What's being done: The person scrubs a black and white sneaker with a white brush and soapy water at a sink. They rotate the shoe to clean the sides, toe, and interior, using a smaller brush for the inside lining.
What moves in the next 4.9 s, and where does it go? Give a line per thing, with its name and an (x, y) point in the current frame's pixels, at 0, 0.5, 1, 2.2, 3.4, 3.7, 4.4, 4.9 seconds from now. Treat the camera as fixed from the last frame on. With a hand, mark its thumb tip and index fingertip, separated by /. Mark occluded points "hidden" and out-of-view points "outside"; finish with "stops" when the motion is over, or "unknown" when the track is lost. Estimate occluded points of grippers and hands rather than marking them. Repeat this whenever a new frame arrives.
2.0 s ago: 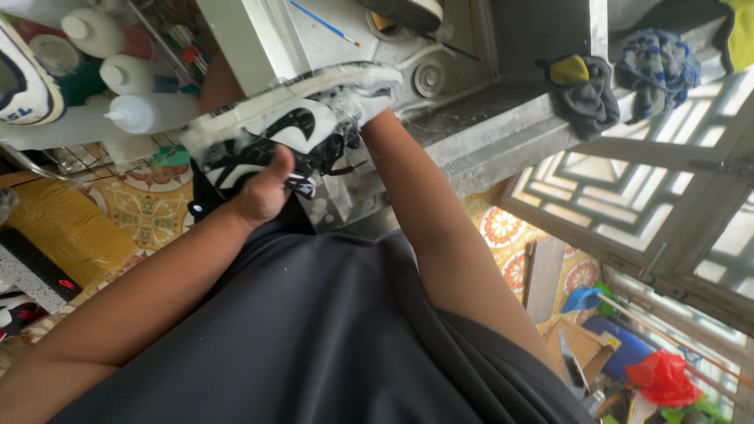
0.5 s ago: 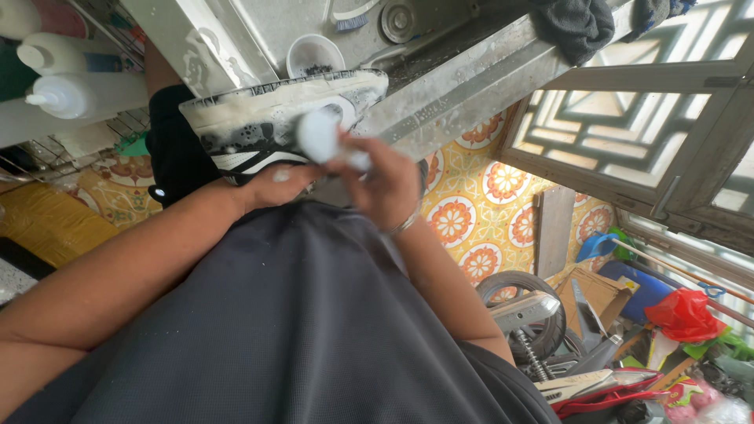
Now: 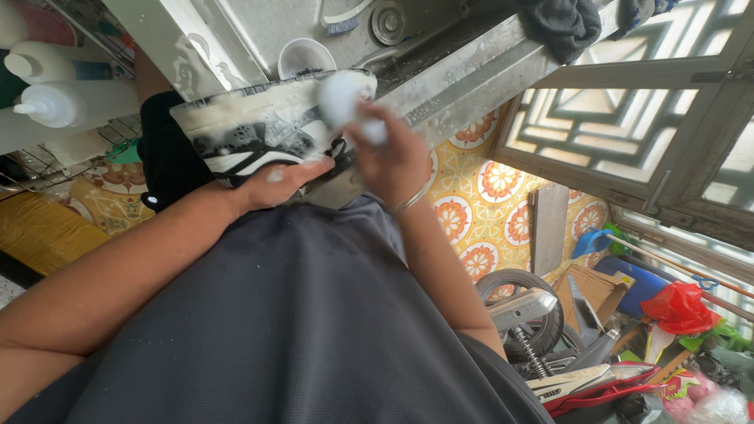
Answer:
black and white sneaker: (273, 127) (276, 130) (265, 122) (269, 114) (288, 87) (279, 93) (280, 53) (273, 93)
white scrub brush with round head: (348, 106) (347, 112) (291, 139) (306, 132) (336, 118) (343, 115) (299, 89) (314, 117)
left hand: (326, 165)/(333, 172) (324, 165)/(334, 167) (324, 173)/(331, 156) (320, 172)/(332, 159) (252, 115)/(299, 75) (246, 102)/(295, 78) (233, 57)/(282, 52) (159, 77)/(262, 65)
right hand: (342, 138)/(355, 114) (345, 128)/(358, 110) (320, 159)/(327, 132) (327, 157)/(336, 131) (336, 152)/(354, 130) (337, 145)/(354, 119) (312, 129)/(327, 105) (324, 135)/(339, 104)

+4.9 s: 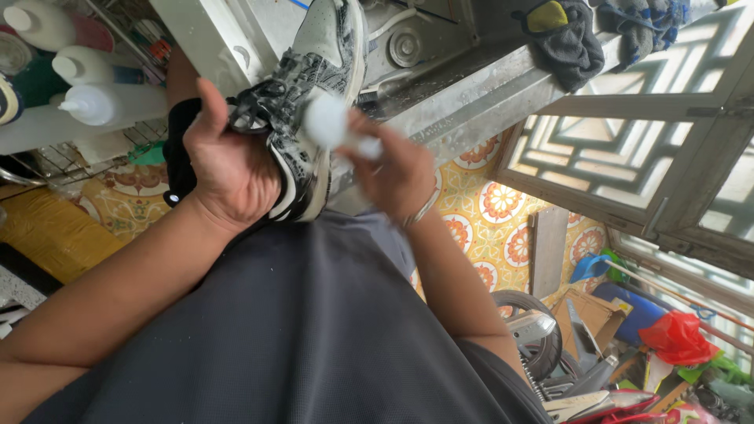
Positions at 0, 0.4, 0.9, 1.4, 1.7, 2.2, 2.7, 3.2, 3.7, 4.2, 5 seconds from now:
black and white sneaker: (300, 100) (304, 101) (303, 97) (311, 94) (312, 95) (315, 111) (327, 114) (327, 113) (333, 123) (354, 71) outside
white scrub brush with round head: (333, 125) (370, 95) (331, 123) (335, 110) (328, 107) (371, 107) (346, 144) (317, 159) (401, 98) (463, 4) outside
left hand: (199, 81)/(290, 74) (304, 147)/(320, 119) (300, 164)/(312, 138) (308, 158)/(324, 119) (304, 169)/(334, 118) (304, 161)/(326, 119) (326, 82)/(346, 104) (333, 93)/(347, 114) (312, 164)/(338, 137) (333, 135)/(351, 88) unknown
right hand: (342, 142)/(359, 114) (357, 122)/(379, 99) (346, 139)/(359, 113) (347, 138)/(360, 114) (339, 141)/(355, 120) (360, 130)/(377, 112) (356, 160)/(369, 135) (347, 169)/(359, 146) (380, 127)/(397, 108) (453, 27)/(462, 12) outside

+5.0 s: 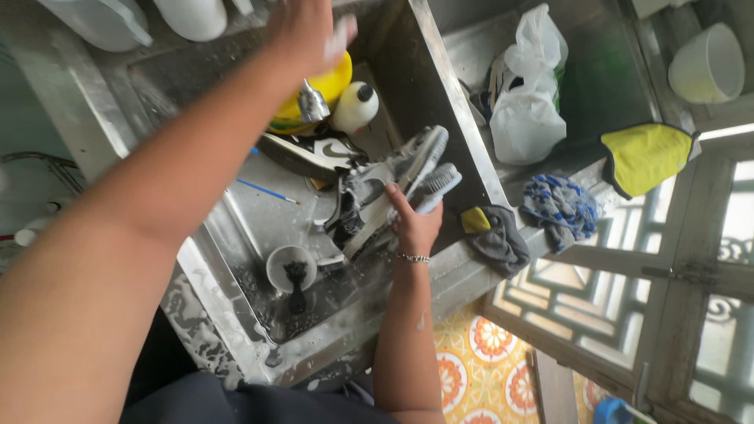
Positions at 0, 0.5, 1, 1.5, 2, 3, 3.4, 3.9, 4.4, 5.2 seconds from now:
black and white sneaker: (379, 191) (357, 199) (309, 195) (328, 158) (356, 154) (362, 160) (327, 162) (260, 210) (249, 261) (259, 314)
white scrub brush with round head: (435, 188) (407, 179) (351, 164) (376, 152) (405, 162) (406, 170) (377, 166) (318, 190) (336, 215) (371, 262)
right hand: (389, 188)/(410, 183) (362, 188)/(381, 186) (328, 170)/(331, 176) (339, 155)/(347, 152) (366, 148)/(381, 149) (379, 146)/(377, 152) (344, 148)/(344, 155) (320, 176)/(310, 187) (303, 277)/(310, 259) (359, 300)/(378, 266)

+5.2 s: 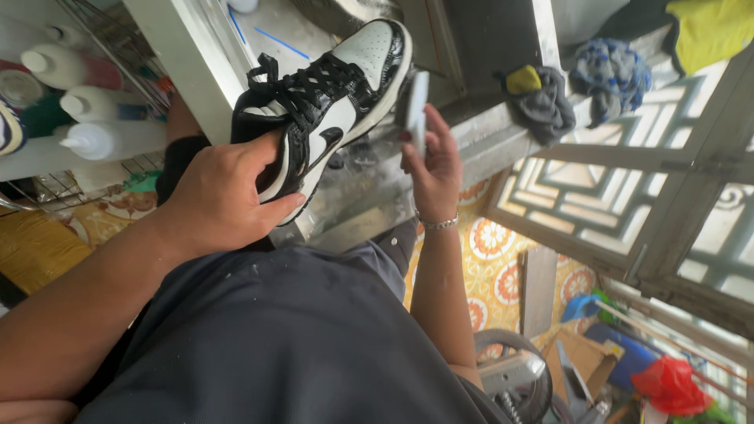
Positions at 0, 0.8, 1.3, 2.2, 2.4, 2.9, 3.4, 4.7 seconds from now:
black and white sneaker: (324, 112) (332, 172) (344, 168) (347, 160) (351, 157) (335, 138) (330, 129) (325, 123)
white scrub brush with round head: (416, 108) (378, 151) (349, 177) (352, 178) (327, 191) (365, 163) (368, 176) (383, 177)
left hand: (303, 197)/(302, 148) (324, 222)/(326, 179) (332, 220)/(330, 171) (335, 220)/(331, 171) (337, 222)/(329, 173) (337, 219)/(333, 125) (348, 213)/(342, 158) (333, 201)/(334, 142)
right hand: (401, 149)/(422, 115) (363, 180)/(375, 165) (359, 187)/(373, 172) (366, 186)/(379, 171) (348, 203)/(362, 186) (356, 187)/(370, 174) (365, 193)/(377, 179) (370, 202)/(385, 189)

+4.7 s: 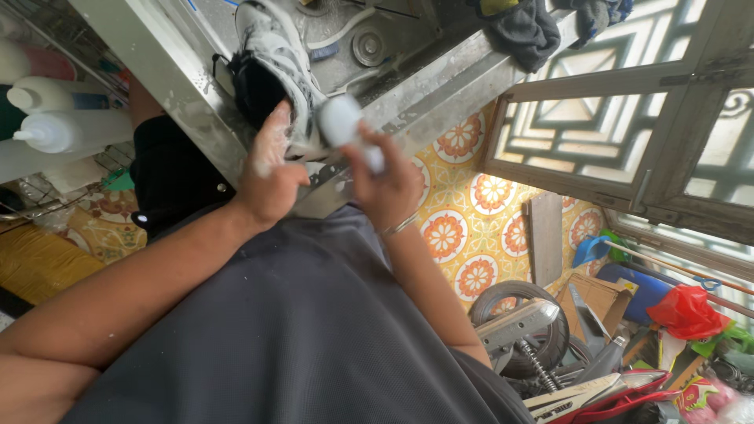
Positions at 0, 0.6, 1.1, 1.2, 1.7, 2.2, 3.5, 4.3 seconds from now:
black and white sneaker: (278, 77) (289, 99) (243, 94) (242, 94) (240, 99) (238, 113) (237, 119) (239, 121)
white scrub brush with round head: (346, 127) (351, 109) (282, 119) (301, 97) (268, 136) (252, 138) (256, 123) (312, 113)
left hand: (300, 162)/(292, 98) (249, 97)/(286, 86) (194, 114)/(234, 96) (190, 116)/(223, 95) (182, 123)/(215, 102) (185, 139)/(214, 116) (195, 154)/(224, 129) (186, 151)/(213, 124)
right hand: (336, 156)/(351, 140) (336, 143)/(354, 128) (292, 139)/(307, 118) (292, 135)/(306, 113) (289, 147)/(301, 127) (278, 156)/(287, 130) (295, 127)/(305, 108) (301, 140)/(312, 128)

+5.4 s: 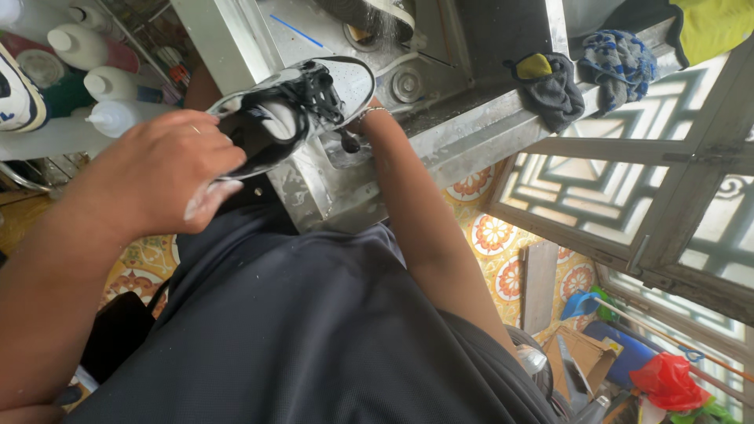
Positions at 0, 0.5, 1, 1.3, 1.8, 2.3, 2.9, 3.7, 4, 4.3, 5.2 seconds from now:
black and white sneaker: (289, 112) (278, 131) (298, 145) (303, 181) (315, 165) (324, 157) (327, 157) (325, 158) (324, 151) stops
white scrub brush with round head: hidden (396, 110) (407, 109) (400, 101) (372, 166) (321, 196) (302, 208) (378, 151) (368, 146) (381, 141) (351, 145)
left hand: (233, 184)/(221, 176) (273, 151)/(261, 164) (312, 163)/(313, 159) (308, 202)/(316, 195) (300, 167)/(327, 164) (218, 134)/(333, 140) (213, 138)/(333, 133) (213, 135)/(327, 138) (205, 125)/(316, 134) (213, 130)/(324, 124) (202, 119)/(340, 133)
right hand: (331, 111)/(327, 99) (405, 151)/(408, 119) (400, 144)/(409, 116) (399, 133)/(411, 111) (373, 189)/(382, 170) (348, 210)/(351, 187) (341, 215)/(349, 191) (369, 172)/(382, 154) (371, 166)/(386, 145) (368, 160)/(381, 138) (349, 168)/(355, 144)

